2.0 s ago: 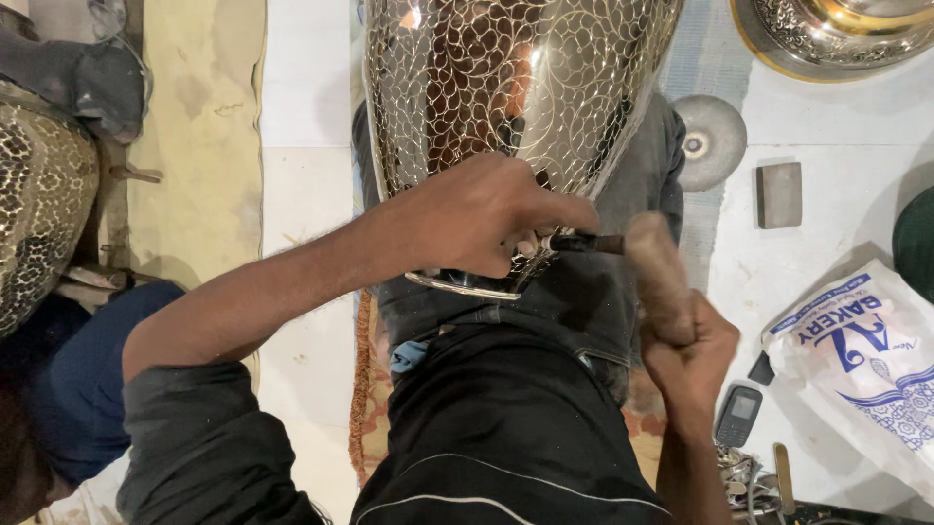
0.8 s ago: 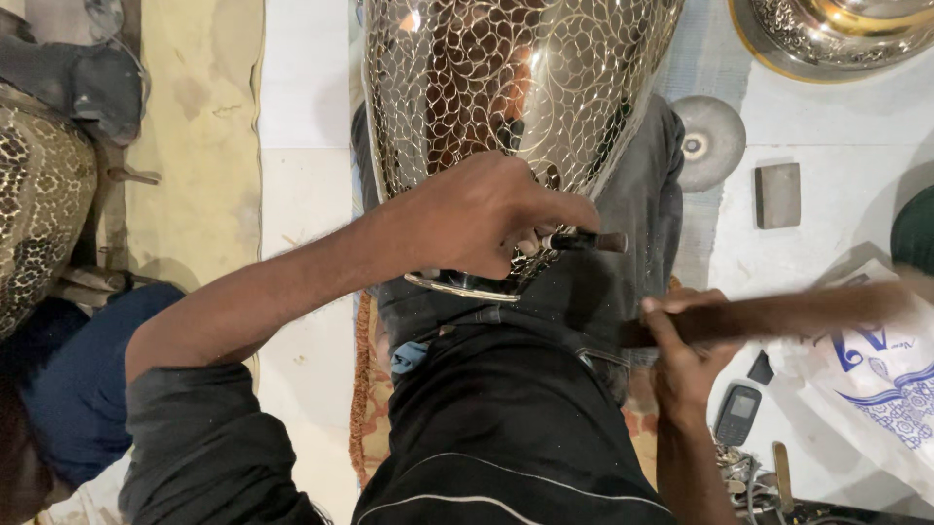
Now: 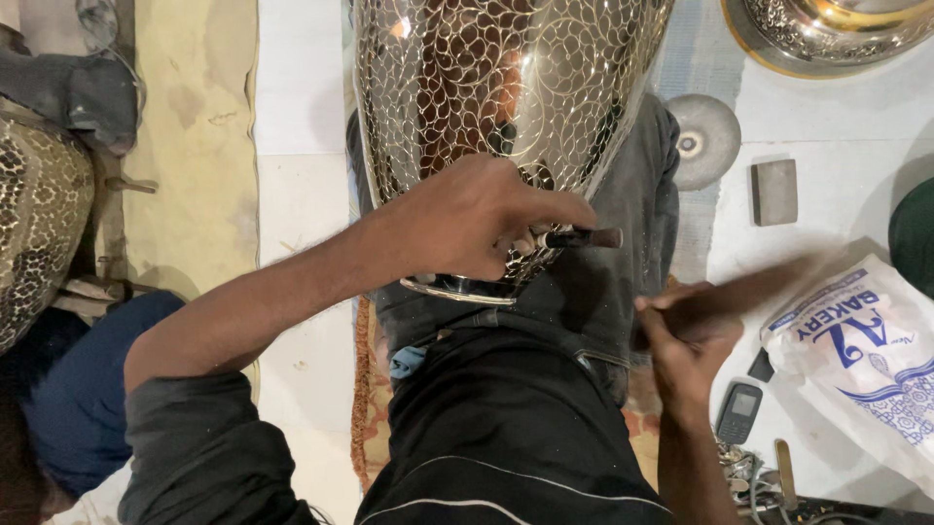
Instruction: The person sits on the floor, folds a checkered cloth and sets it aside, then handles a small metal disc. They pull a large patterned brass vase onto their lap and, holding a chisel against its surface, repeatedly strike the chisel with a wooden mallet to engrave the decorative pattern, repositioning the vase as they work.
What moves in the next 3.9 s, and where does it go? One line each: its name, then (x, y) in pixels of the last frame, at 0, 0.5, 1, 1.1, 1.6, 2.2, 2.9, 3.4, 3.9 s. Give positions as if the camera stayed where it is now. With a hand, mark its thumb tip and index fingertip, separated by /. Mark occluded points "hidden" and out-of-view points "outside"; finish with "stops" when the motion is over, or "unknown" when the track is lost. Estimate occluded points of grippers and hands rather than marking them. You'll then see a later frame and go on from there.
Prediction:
large patterned brass vase: (505, 102) (501, 100) (504, 71) (504, 70) (527, 45) stops
small metal chisel: (578, 238) (562, 207) (472, 212) (473, 221) hidden hidden hidden hidden hidden
wooden stick mallet: (725, 299) (663, 280) (668, 217) (645, 201) (446, 220) (486, 217) (374, 163) (413, 169) (370, 169)
left hand: (509, 240)/(596, 214) (517, 217)/(586, 174) (482, 226)/(466, 189) (482, 228)/(467, 193) (466, 259)/(456, 247) (473, 265)/(458, 266) (466, 239)/(449, 221) (465, 240)/(461, 221) (460, 255)/(459, 218)
right hand: (645, 303)/(663, 313) (633, 318)/(646, 322) (599, 290)/(620, 280) (613, 285)/(639, 272) (688, 282)/(656, 206) (629, 227)/(630, 182) (628, 244)/(636, 176) (600, 234)/(626, 165) (620, 237)/(625, 179)

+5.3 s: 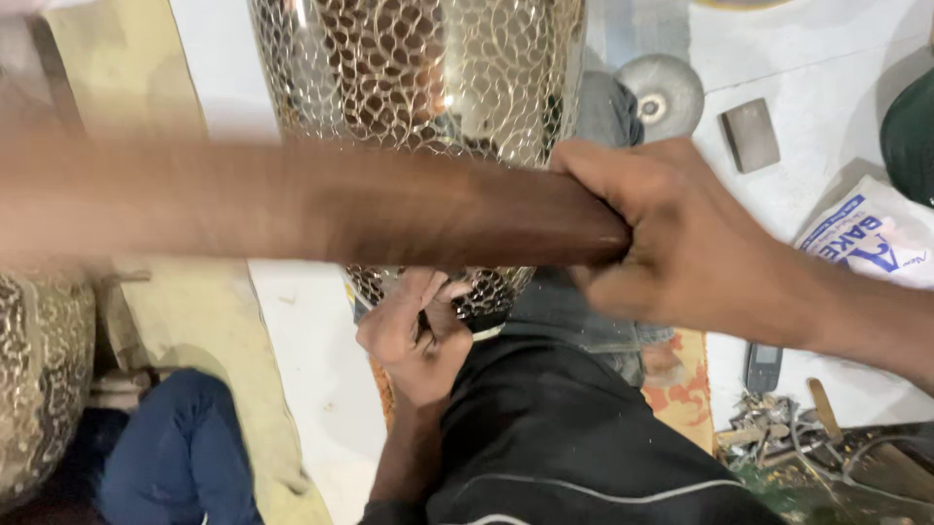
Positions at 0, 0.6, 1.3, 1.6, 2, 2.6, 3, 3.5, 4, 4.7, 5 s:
large patterned brass vase: (423, 109) (423, 109) (423, 109) (438, 133) (456, 153) (457, 139) stops
small metal chisel: hidden hidden (402, 265) (479, 248) (532, 257) (534, 251) (535, 245) (532, 246) (531, 247) (529, 245) (517, 257)
wooden stick mallet: (321, 201) (412, 242) (457, 133) (593, 177) (605, 219) (707, 189) (610, 202) (604, 202) (841, 163) (660, 197) (611, 224)
left hand: (435, 294)/(440, 271) (437, 298)/(441, 252) (437, 273)/(423, 263) (481, 269)/(484, 228) (480, 294)/(519, 235) (486, 294)/(520, 236) (489, 293)/(519, 229) (490, 295)/(520, 229) (488, 294)/(517, 231) stops
right hand: (595, 264)/(595, 223) (599, 252)/(587, 206) (593, 253)/(600, 221) (569, 272)/(588, 261) (612, 283)/(634, 279) (693, 271)/(707, 260) (699, 261)/(703, 244) (696, 256)/(713, 243) (696, 248)/(720, 241) (693, 258)/(716, 245) (690, 263)/(709, 238)

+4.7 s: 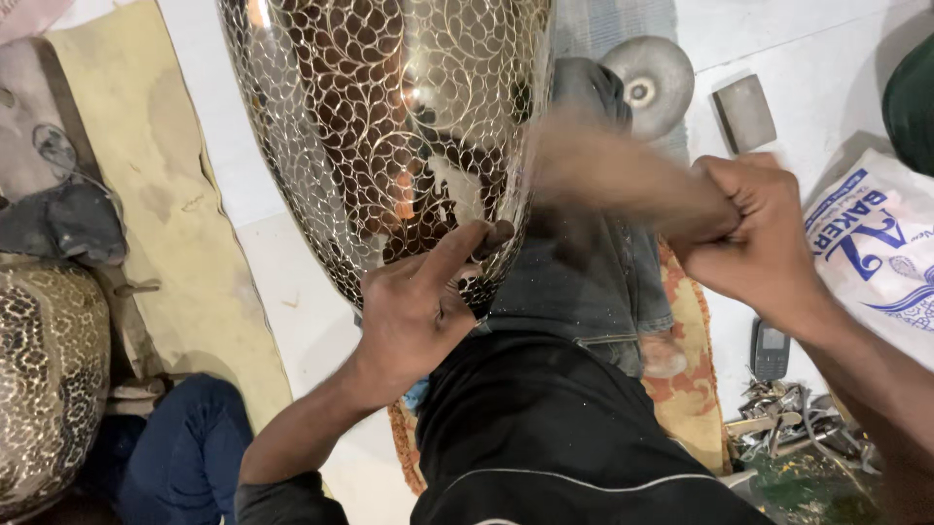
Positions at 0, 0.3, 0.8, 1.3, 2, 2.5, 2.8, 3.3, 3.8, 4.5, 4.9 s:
large patterned brass vase: (394, 124) (394, 124) (394, 124) (394, 124) (394, 124) (394, 124) (394, 124) (394, 124) (394, 124) (374, 106) (362, 112)
small metal chisel: (493, 238) (481, 251) (491, 236) (489, 235) (486, 231) (485, 233) (485, 231) (486, 232) (477, 245) (481, 232) (478, 225)
wooden stick mallet: (630, 178) (582, 210) (567, 197) (557, 190) (536, 166) (510, 140) (666, 87) (570, 105) (501, 199) (505, 167) (524, 151)
left hand: (448, 291)/(472, 222) (450, 294)/(471, 221) (448, 287)/(474, 216) (449, 294)/(471, 216) (445, 287)/(464, 216) (440, 285)/(466, 216) (444, 285)/(463, 215) (442, 289)/(463, 223) (442, 290)/(460, 221) (441, 293)/(453, 219) (445, 291)/(450, 214)
right hand: (670, 241)/(693, 226) (668, 248)/(686, 220) (658, 239)/(672, 218) (650, 232)/(667, 208) (629, 232)/(643, 206) (595, 234)/(616, 209) (599, 211)/(609, 190) (619, 223)/(635, 201) (620, 241)/(626, 199) (611, 230)/(627, 196) (606, 222)/(616, 190)

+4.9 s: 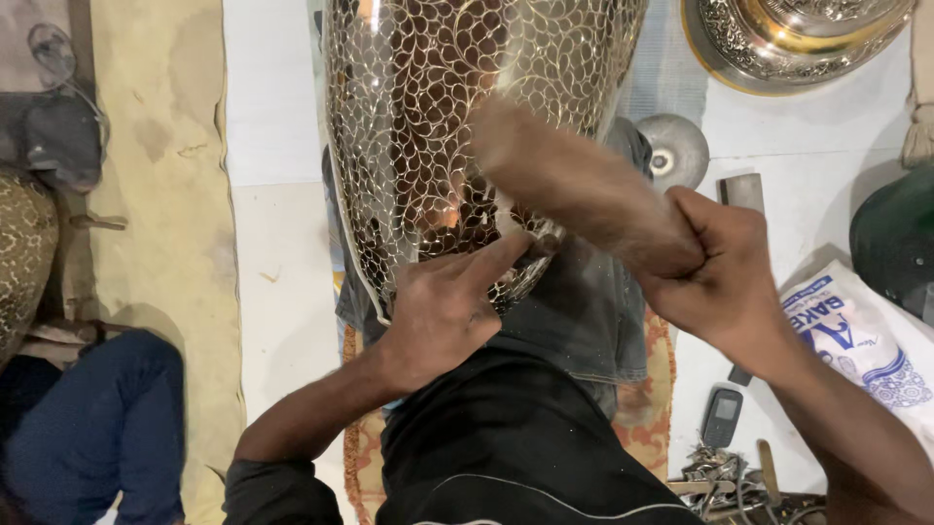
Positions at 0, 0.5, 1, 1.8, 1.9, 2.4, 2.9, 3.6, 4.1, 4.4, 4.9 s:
large patterned brass vase: (470, 117) (461, 125) (461, 125) (461, 125) (461, 125) (461, 125) (461, 125) (444, 114) (434, 89) (439, 65) (439, 65)
small metal chisel: (537, 245) (523, 255) (525, 240) (513, 238) (494, 260) (501, 238) (499, 235) (404, 243) (471, 238) (487, 241) (484, 244)
wooden stick mallet: (588, 190) (557, 204) (670, 121) (558, 109) (509, 214) (526, 94) (492, 124) (668, 167) (635, 211) (529, 185) (551, 95)
left hand: (484, 300)/(518, 229) (481, 296)/(508, 229) (479, 294)/(498, 226) (471, 292)/(486, 223) (470, 290)/(484, 222) (466, 291)/(477, 224) (462, 289)/(473, 223) (427, 261)/(398, 213) (447, 257)/(464, 210) (440, 273)/(473, 220) (440, 273)/(468, 220)
right hand: (648, 270)/(665, 243) (652, 261)/(658, 232) (630, 250)/(642, 229) (630, 225)/(640, 194) (638, 232)/(643, 198) (616, 216)/(633, 183) (621, 217)/(638, 180) (571, 262)/(597, 250) (598, 292)/(620, 273) (625, 280)/(627, 217) (619, 262)/(614, 211)

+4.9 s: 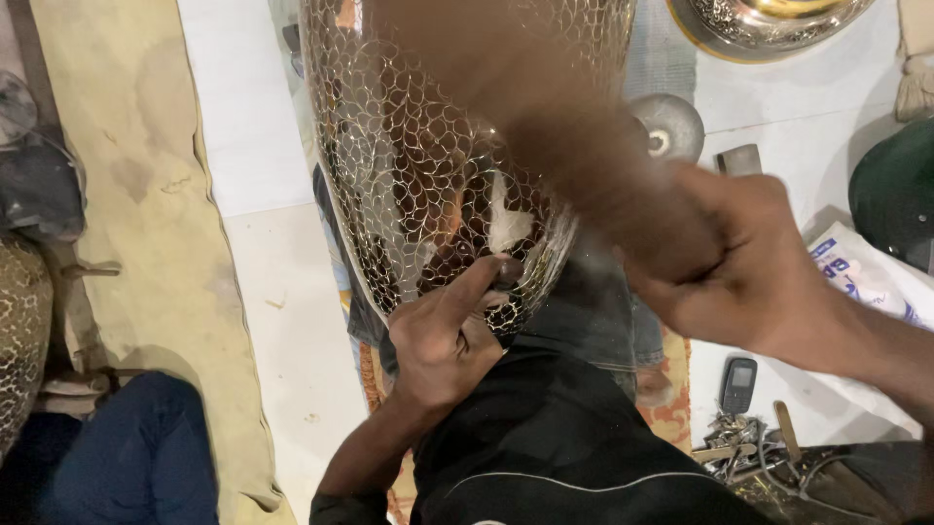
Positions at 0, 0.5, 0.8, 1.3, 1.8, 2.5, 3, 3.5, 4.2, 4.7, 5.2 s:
large patterned brass vase: (455, 146) (455, 146) (455, 146) (455, 146) (455, 146) (468, 151) (461, 128) (473, 145) (473, 145) (433, 175) (404, 191)
small metal chisel: (506, 273) (502, 284) (505, 276) (512, 274) (517, 262) (415, 251) (481, 258) (483, 279) (483, 274) (403, 294) (420, 321)
wooden stick mallet: (562, 124) (475, 228) (490, 230) (487, 219) (578, 99) (688, 124) (507, 181) (460, 236) (474, 223) (636, 140) (450, 251)
left hand: (465, 304)/(490, 253) (469, 312)/(488, 261) (481, 326)/(487, 254) (470, 310)/(492, 254) (473, 311)/(493, 250) (455, 272)/(432, 238) (463, 278)/(470, 252) (467, 280)/(471, 255) (458, 290)/(469, 251) (424, 304)/(400, 270) (421, 317)/(415, 313)
right hand: (649, 284)/(638, 234) (663, 288)/(650, 252) (645, 275)/(646, 240) (645, 276)/(645, 241) (634, 258)/(626, 214) (620, 284)/(609, 210) (615, 273)/(612, 222) (666, 256)/(653, 211) (660, 265)/(661, 216) (582, 287)/(597, 276) (599, 330)/(579, 271)

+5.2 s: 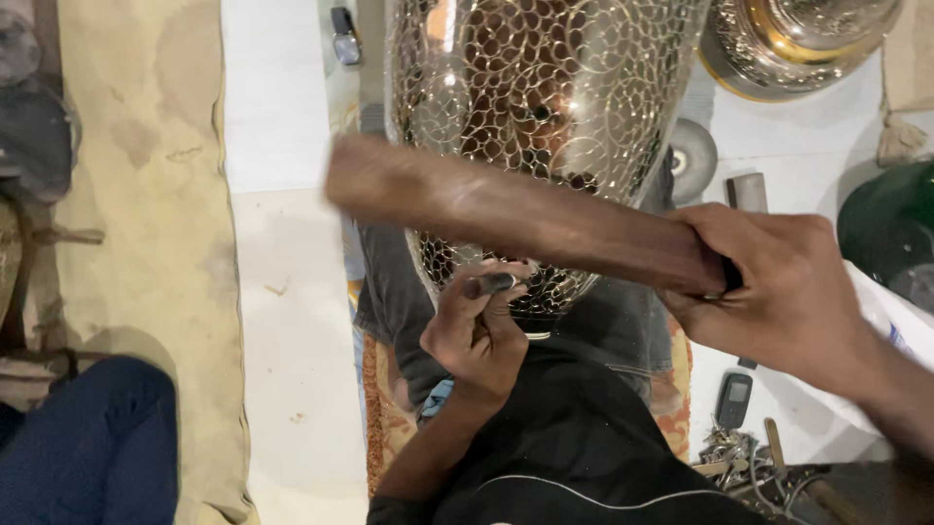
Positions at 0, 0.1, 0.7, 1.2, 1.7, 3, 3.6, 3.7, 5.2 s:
wooden stick mallet: (528, 216) (490, 253) (499, 274) (481, 284) (467, 283) (483, 259) (440, 265) (467, 254) (434, 266)
left hand: (493, 280)/(492, 274) (495, 284)/(488, 282) (486, 296)/(480, 284) (480, 292)/(478, 290) (480, 302)/(484, 301) (488, 287)/(495, 280) (495, 282)/(504, 276) (496, 283)/(504, 272) (485, 291)/(498, 277)
right hand: (680, 299)/(666, 238) (689, 304)/(665, 241) (710, 311)/(685, 259) (652, 287)/(654, 236) (645, 306)/(626, 252) (680, 288)/(665, 255) (680, 293)/(660, 238) (677, 287)/(660, 240) (696, 290)/(675, 254)

